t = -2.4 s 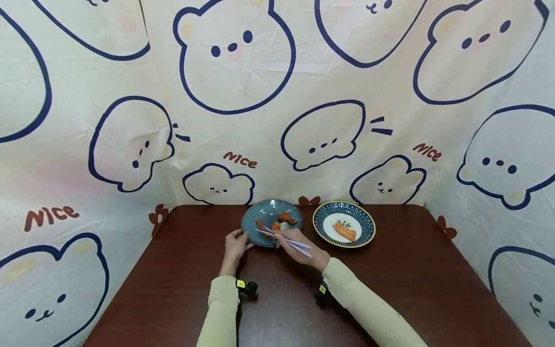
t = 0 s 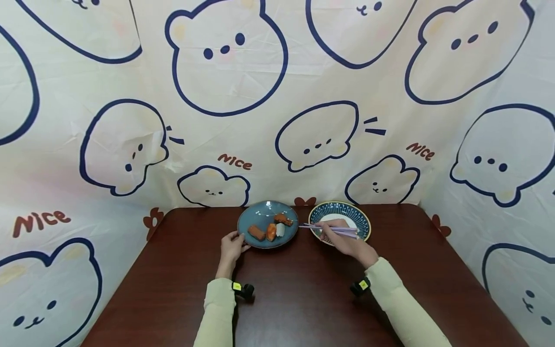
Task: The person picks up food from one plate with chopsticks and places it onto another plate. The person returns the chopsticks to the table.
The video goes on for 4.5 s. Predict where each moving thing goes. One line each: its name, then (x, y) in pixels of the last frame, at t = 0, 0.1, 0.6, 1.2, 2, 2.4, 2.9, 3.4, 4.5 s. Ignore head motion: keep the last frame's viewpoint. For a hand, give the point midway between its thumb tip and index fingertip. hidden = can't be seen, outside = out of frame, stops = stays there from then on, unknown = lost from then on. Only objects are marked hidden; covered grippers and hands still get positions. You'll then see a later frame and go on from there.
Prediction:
pair of lavender chopsticks: (330, 229) (337, 230) (366, 230) (378, 227) (367, 231) (361, 236) (364, 233) (361, 235) (359, 238)
right hand: (312, 230) (319, 229) (346, 229) (355, 222) (348, 233) (346, 238) (350, 238) (345, 238) (342, 237)

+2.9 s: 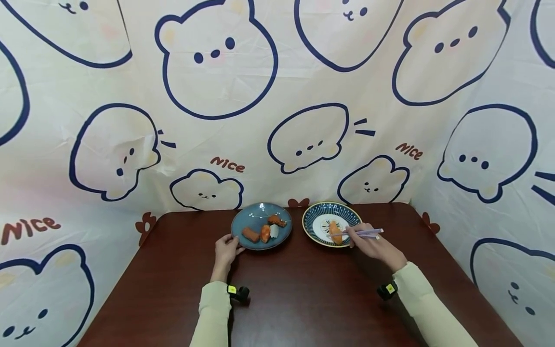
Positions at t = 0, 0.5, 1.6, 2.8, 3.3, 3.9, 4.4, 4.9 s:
pair of lavender chopsticks: (356, 232) (353, 235) (352, 237) (349, 239) (346, 239) (339, 239) (335, 240) (329, 238)
long light-orange food slice: (335, 232) (333, 232) (331, 226) (329, 220) (326, 219) (318, 219) (314, 217) (307, 217)
right hand: (342, 237) (338, 238) (335, 237) (332, 232) (329, 233) (321, 234) (317, 231) (311, 231)

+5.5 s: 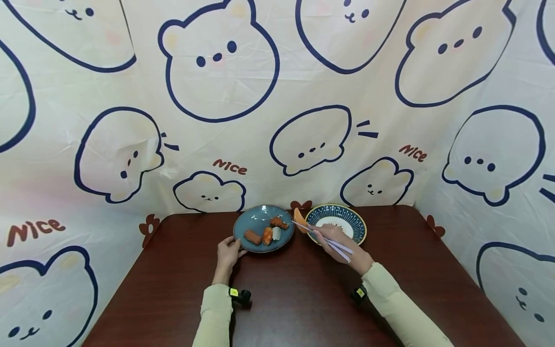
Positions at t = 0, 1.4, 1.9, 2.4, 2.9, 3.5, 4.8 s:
pair of lavender chopsticks: (323, 239) (297, 228) (287, 225) (281, 225) (280, 223) (284, 226) (291, 231)
long light-orange food slice: (300, 221) (277, 219) (269, 220) (263, 222) (258, 225) stops
right hand: (307, 237) (283, 227) (273, 224) (268, 226) (265, 222) (272, 228) (275, 232)

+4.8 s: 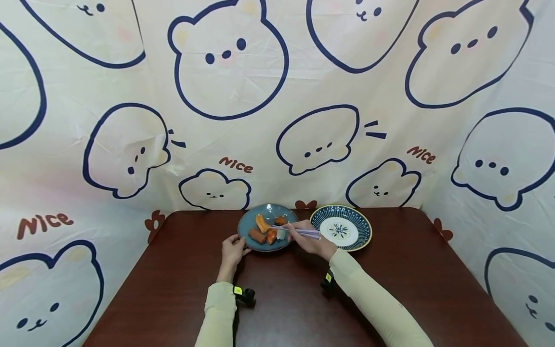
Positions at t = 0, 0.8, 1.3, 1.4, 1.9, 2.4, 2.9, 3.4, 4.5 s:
pair of lavender chopsticks: (296, 230) (317, 231) (320, 244) (319, 246) (315, 257) (304, 265) (302, 267) (300, 268) hidden
right hand: (280, 231) (300, 229) (303, 238) (302, 241) (301, 251) (303, 261) (302, 261) (297, 260) unknown

